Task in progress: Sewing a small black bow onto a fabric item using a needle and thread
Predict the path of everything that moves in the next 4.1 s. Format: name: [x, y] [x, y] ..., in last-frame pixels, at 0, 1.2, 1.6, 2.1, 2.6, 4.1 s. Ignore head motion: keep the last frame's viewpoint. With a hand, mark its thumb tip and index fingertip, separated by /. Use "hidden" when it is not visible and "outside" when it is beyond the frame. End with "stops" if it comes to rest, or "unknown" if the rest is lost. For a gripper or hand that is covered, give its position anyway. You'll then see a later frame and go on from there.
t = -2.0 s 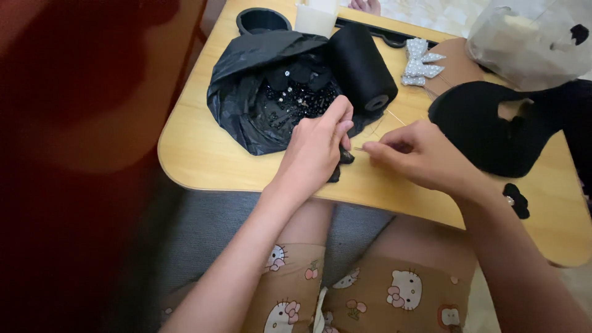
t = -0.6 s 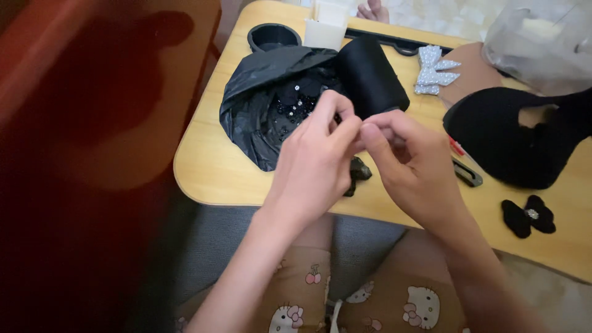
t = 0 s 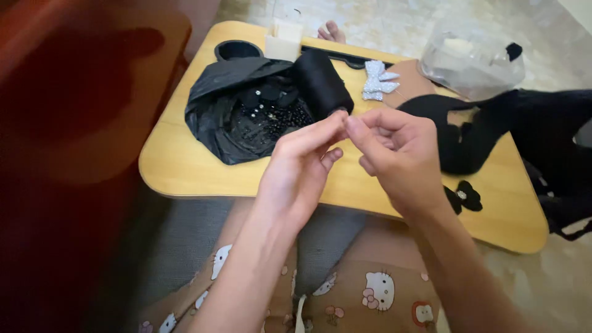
sewing needle with thread: [346, 117] [333, 129] [361, 147] [402, 128] [334, 151] [351, 156]
left hand: [327, 123]/[347, 116] [292, 117]/[311, 121] [262, 115]/[269, 122] [284, 132]/[285, 131] [300, 142]/[284, 122] [337, 170]/[331, 158]
right hand: [353, 127]/[349, 136] [344, 134]/[340, 144] [363, 144]/[359, 154] [412, 127]/[397, 148] [341, 152]/[334, 153] [354, 161]/[351, 157]

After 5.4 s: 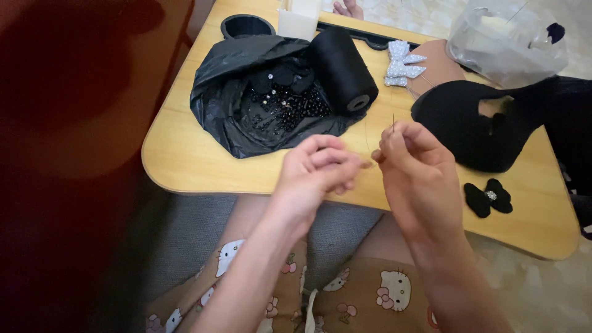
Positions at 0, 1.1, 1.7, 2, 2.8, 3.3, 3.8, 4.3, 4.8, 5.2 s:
sewing needle with thread: [393, 123] [344, 169] [356, 168] [344, 186] [373, 143] [368, 164] [397, 143] [385, 145] [387, 148] [394, 143]
left hand: [359, 166]/[340, 146] [339, 141]/[341, 134] [342, 133]/[339, 125] [353, 141]/[347, 132] [370, 151]/[372, 156] [367, 142]/[363, 157] [382, 154]/[370, 165] [382, 161]/[354, 166] [376, 157]/[359, 167] [352, 155]/[351, 152]
right hand: [387, 133]/[391, 142] [343, 169]/[343, 171] [357, 162]/[356, 171] [341, 179]/[345, 189] [377, 146]/[372, 147] [369, 161]/[368, 166] [390, 145]/[393, 149] [384, 148]/[384, 152] [386, 144]/[385, 155] [398, 139]/[401, 148]

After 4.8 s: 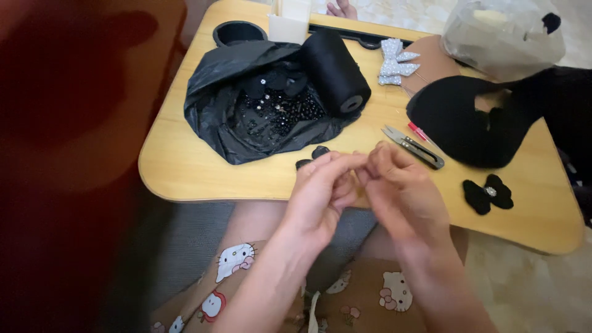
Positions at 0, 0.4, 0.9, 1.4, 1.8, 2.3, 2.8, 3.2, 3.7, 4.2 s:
sewing needle with thread: [377, 149] [383, 144] [363, 136] [359, 139] [339, 137] [341, 130] [357, 140] [437, 90] [413, 99] [416, 103]
left hand: [365, 159]/[349, 171] [342, 158]/[342, 155] [365, 148]/[367, 138] [358, 146]/[359, 144] [338, 136]/[341, 142] [356, 145]/[357, 142] [355, 180]/[351, 187] [289, 203]/[297, 203] [368, 179]/[351, 132] [342, 177]/[350, 199]
right hand: [377, 145]/[376, 157] [387, 140]/[390, 148] [367, 147]/[369, 149] [365, 147]/[363, 156] [350, 148]/[343, 146] [352, 154]/[363, 145] [364, 142]/[362, 147] [442, 91]/[446, 97] [412, 113]/[409, 114] [412, 118]/[415, 123]

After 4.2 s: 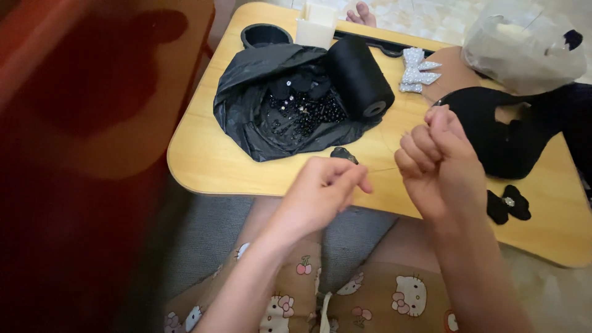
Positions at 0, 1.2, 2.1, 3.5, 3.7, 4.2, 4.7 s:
small black beaded bow: [342, 155] [342, 155] [342, 155] [342, 155] [342, 155] [350, 158] [367, 148]
black bow with rhinestone cluster: [508, 203] [508, 203] [508, 203] [508, 203] [508, 203] [508, 203] [518, 195]
sewing needle with thread: [438, 105] [451, 117] [431, 134] [367, 160] [458, 159] [504, 193] [493, 194]
left hand: [362, 172]/[368, 194] [323, 198]/[323, 210] [309, 173]/[299, 178] [357, 167]/[364, 165] [376, 180]/[373, 177] [342, 168]/[334, 151] [356, 153]/[356, 147]
right hand: [432, 119]/[435, 123] [458, 121]/[445, 131] [439, 128]/[435, 141] [379, 168]/[367, 166] [458, 168]/[471, 169] [508, 203]/[507, 216] [484, 204]/[497, 223]

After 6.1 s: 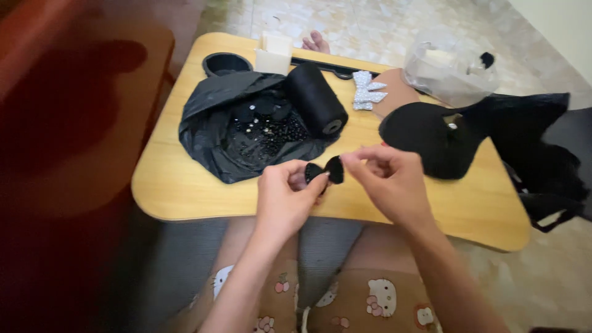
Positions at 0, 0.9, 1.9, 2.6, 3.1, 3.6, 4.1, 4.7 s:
small black beaded bow: [326, 172] [332, 176] [328, 162] [332, 161] [338, 167] [333, 171] [333, 170] [316, 159]
sewing needle with thread: [354, 154] [354, 161] [355, 158] [368, 156] [373, 156] [368, 157] [367, 156] hidden
left hand: [329, 183]/[326, 175] [324, 182]/[322, 173] [306, 161]/[305, 153] [324, 177]/[320, 173] [327, 182]/[324, 176] [312, 164]/[318, 170] [323, 168]/[323, 168] [302, 155]/[306, 157]
right hand: [348, 164]/[348, 161] [338, 150]/[345, 180] [340, 154]/[339, 170] [343, 152]/[342, 167] [345, 151]/[349, 171] [341, 152]/[342, 172] [340, 151]/[341, 169] [360, 111]/[369, 114]

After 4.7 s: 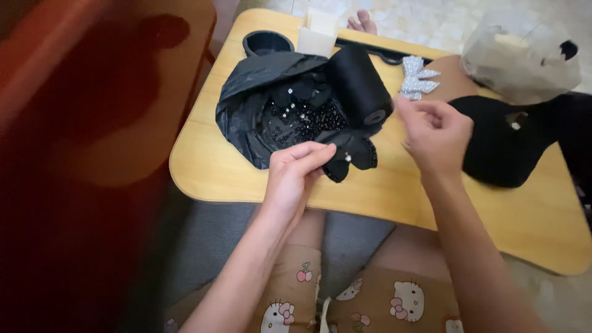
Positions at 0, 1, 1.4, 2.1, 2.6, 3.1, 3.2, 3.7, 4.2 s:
small black beaded bow: [349, 156] [334, 146] [347, 140] [188, 89] [193, 95] stops
large black thread spool: [359, 87] [386, 85] [393, 86] [392, 91] [398, 91] stops
black plastic bag of beads: [285, 108] [303, 107] [310, 104] [315, 105] [321, 98] [318, 104] [319, 103] [319, 105] [316, 98]
left hand: [333, 150]/[337, 152] [324, 139]/[332, 140] [339, 135]/[343, 140] [212, 97]/[187, 93] [309, 138]/[309, 117] [334, 157]/[332, 152] [333, 157]/[330, 153] [334, 157]/[330, 154] [307, 123]/[304, 99]
right hand: [400, 102]/[409, 107] [372, 111]/[418, 115] [380, 115]/[426, 116] [425, 126]/[426, 116] [437, 174]/[434, 171] [478, 160]/[474, 164] [477, 158]/[471, 159] [446, 155]/[464, 165] [381, 122]/[380, 128]

